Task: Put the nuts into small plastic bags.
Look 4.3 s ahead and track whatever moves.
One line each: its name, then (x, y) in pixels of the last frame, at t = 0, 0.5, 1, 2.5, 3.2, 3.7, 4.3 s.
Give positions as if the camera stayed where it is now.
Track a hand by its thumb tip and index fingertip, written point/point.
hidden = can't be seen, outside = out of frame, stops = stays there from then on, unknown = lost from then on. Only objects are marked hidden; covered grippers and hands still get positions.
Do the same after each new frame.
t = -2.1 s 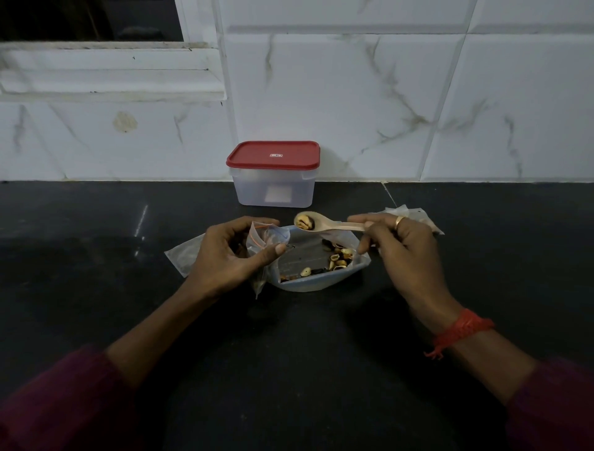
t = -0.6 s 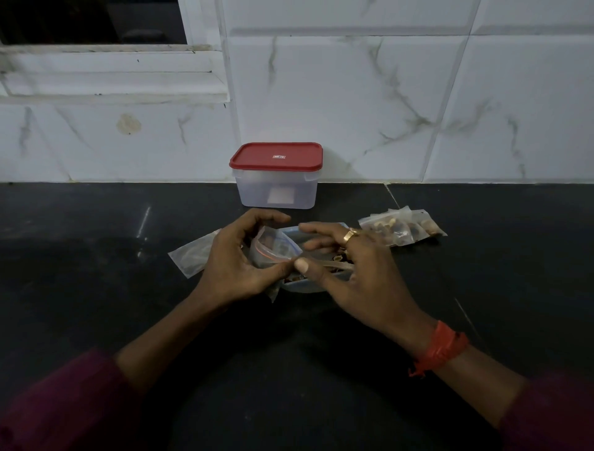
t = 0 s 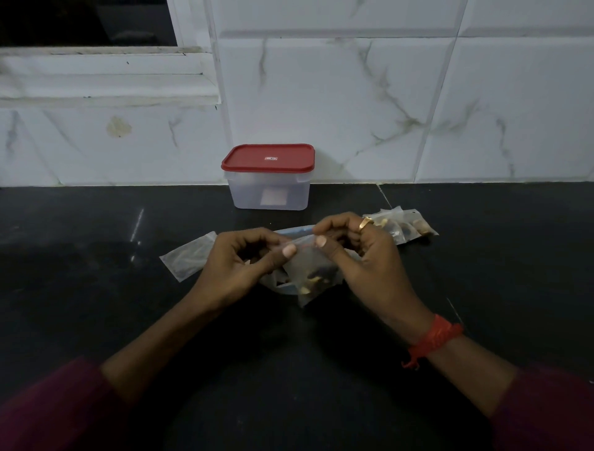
small clear zip bag: (309, 270) (318, 272) (320, 274) (305, 261) (302, 253) (295, 232) (379, 213)
left hand: (291, 252)/(295, 245) (292, 247)/(292, 244) (298, 254)/(297, 251) (283, 230)/(286, 239) (313, 279)/(313, 268) (304, 255)/(308, 250) (268, 230)/(267, 227)
right hand: (319, 240)/(315, 232) (316, 249)/(316, 245) (311, 257)/(312, 247) (328, 242)/(327, 238) (332, 235)/(326, 222) (313, 267)/(311, 237) (387, 214)/(392, 200)

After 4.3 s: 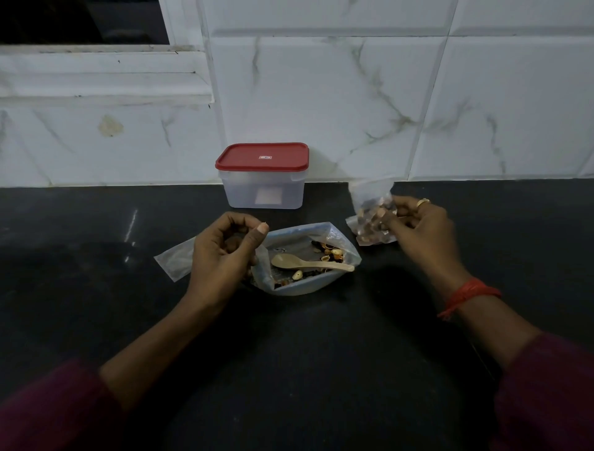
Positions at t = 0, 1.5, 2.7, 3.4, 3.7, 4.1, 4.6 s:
small clear zip bag: (373, 210) (352, 217) stops
small clear zip bag: (180, 259) (211, 230) (291, 229) (291, 238) (299, 252) (301, 249) (306, 241)
left hand: (262, 228)/(261, 226) (214, 236)/(207, 231) (290, 249)/(301, 248) (299, 252)/(295, 256) (291, 256)/(290, 263) (312, 280)/(292, 239) (274, 238)/(268, 220)
right hand: (381, 211)/(386, 197) (308, 272)/(296, 261) (304, 257)/(306, 241) (304, 259)/(304, 256) (323, 251)/(320, 243) (336, 246)/(315, 250) (334, 249)/(329, 248)

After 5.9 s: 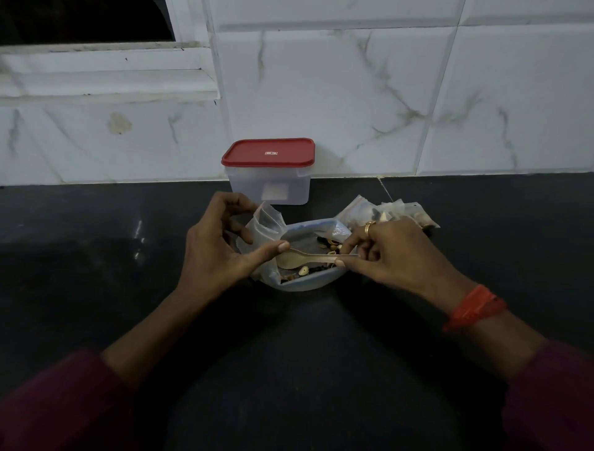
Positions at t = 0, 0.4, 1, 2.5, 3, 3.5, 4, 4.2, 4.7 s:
wooden spoon: (316, 259) (336, 230) (348, 232) (334, 238) (328, 247) (320, 254) (330, 223) (310, 237) (337, 212)
small clear zip bag: (262, 234) (266, 238) (264, 245) (270, 250) (269, 250) (267, 249) (268, 255) (265, 255) (259, 238)
left hand: (286, 246)/(254, 202) (286, 256)/(263, 208) (287, 250)/(265, 212) (285, 261)/(268, 222) (283, 259)/(267, 224) (282, 256)/(266, 222) (285, 262)/(268, 231) (285, 258)/(266, 229) (274, 244)/(252, 215)
right hand: (337, 261)/(341, 252) (351, 215)/(344, 207) (359, 212)/(353, 217) (352, 219)/(338, 225) (344, 224)/(329, 235) (345, 231)/(329, 239) (367, 207)/(347, 211) (331, 230)/(312, 228) (368, 201)/(348, 202)

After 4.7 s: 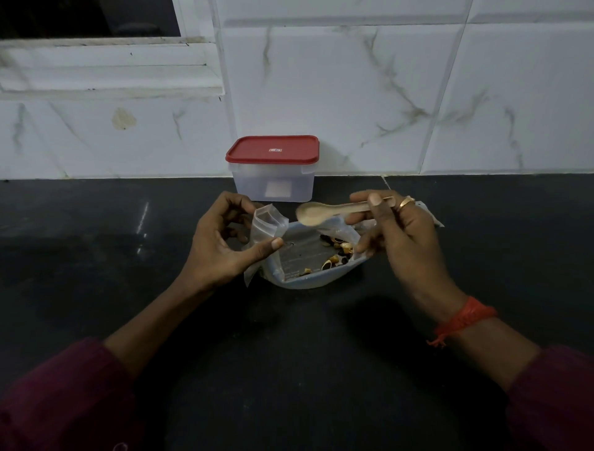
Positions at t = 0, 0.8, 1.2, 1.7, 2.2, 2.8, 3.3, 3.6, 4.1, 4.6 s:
wooden spoon: (342, 209) (338, 248) (319, 256) (319, 257) (331, 241) (311, 225) (326, 241) (309, 258) (296, 269) (285, 272)
small clear zip bag: (264, 234) (271, 243) (269, 242) (268, 241) (269, 244) (261, 240) (256, 224) (249, 222) (249, 223) (251, 218)
open blue-rimmed plastic pouch of nuts: (311, 254) (311, 254) (311, 254) (311, 254) (311, 254) (311, 254) (311, 254) (300, 257) (289, 262) (282, 265)
left hand: (278, 241)/(256, 211) (286, 249)/(266, 218) (283, 246)/(265, 216) (283, 245)/(263, 216) (285, 250)/(265, 238) (278, 238)/(260, 232) (262, 223)/(246, 213) (254, 216)/(239, 208) (256, 216)/(243, 210) (260, 217)/(249, 210)
right hand: (373, 199)/(353, 200) (362, 218)/(345, 230) (338, 238)/(322, 244) (337, 239)/(322, 247) (362, 224)/(345, 228) (338, 230)/(318, 220) (349, 233)/(331, 236) (325, 258)/(306, 251) (313, 269)/(294, 260) (304, 268)/(284, 262)

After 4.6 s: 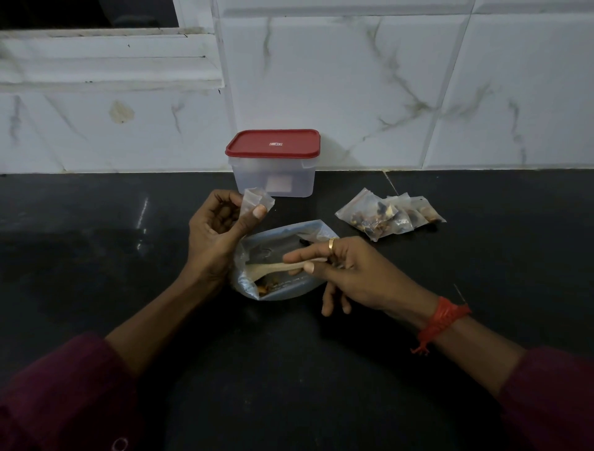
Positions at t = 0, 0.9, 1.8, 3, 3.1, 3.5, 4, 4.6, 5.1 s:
wooden spoon: (286, 267) (290, 259) (300, 248) (293, 275) (293, 274) (290, 275) (287, 274) (292, 270) (307, 248)
small clear zip bag: (251, 213) (252, 211) (258, 217) (262, 219) (262, 219) (265, 215) (264, 215) (262, 214) (249, 232)
left hand: (261, 211)/(250, 205) (259, 210)/(248, 205) (271, 223)/(256, 210) (275, 223)/(261, 212) (275, 223)/(261, 211) (280, 218)/(264, 206) (277, 215)/(258, 204) (276, 215)/(257, 203) (270, 237)/(244, 205)
right hand: (305, 263)/(285, 258) (307, 252)/(289, 248) (327, 235)/(310, 230) (322, 253)/(306, 263) (324, 253)/(307, 262) (316, 253)/(301, 262) (306, 263)/(291, 263) (317, 248)/(304, 260) (333, 232)/(321, 243)

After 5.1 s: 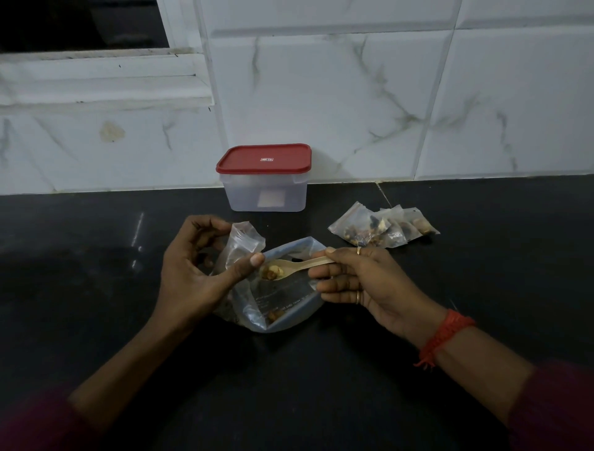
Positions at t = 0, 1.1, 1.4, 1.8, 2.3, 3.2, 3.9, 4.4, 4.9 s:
wooden spoon: (299, 266) (295, 227) (332, 242) (317, 250) (318, 253) (320, 246) (324, 249) (315, 276) (306, 284)
small clear zip bag: (238, 254) (243, 246) (242, 243) (252, 253) (250, 251) (252, 251) (252, 250) (253, 251) (258, 255)
left hand: (258, 259)/(232, 225) (257, 253)/(237, 236) (259, 249)/(238, 235) (274, 260)/(250, 241) (272, 259)/(248, 239) (271, 258)/(246, 239) (270, 257)/(247, 238) (271, 256)/(248, 238) (277, 259)/(253, 240)
right hand: (325, 250)/(313, 261) (328, 237)/(307, 221) (342, 238)/(336, 226) (330, 262)/(321, 248) (326, 261)/(315, 246) (328, 250)/(319, 240) (337, 243)/(323, 241) (332, 249)/(317, 260) (318, 265)/(305, 272)

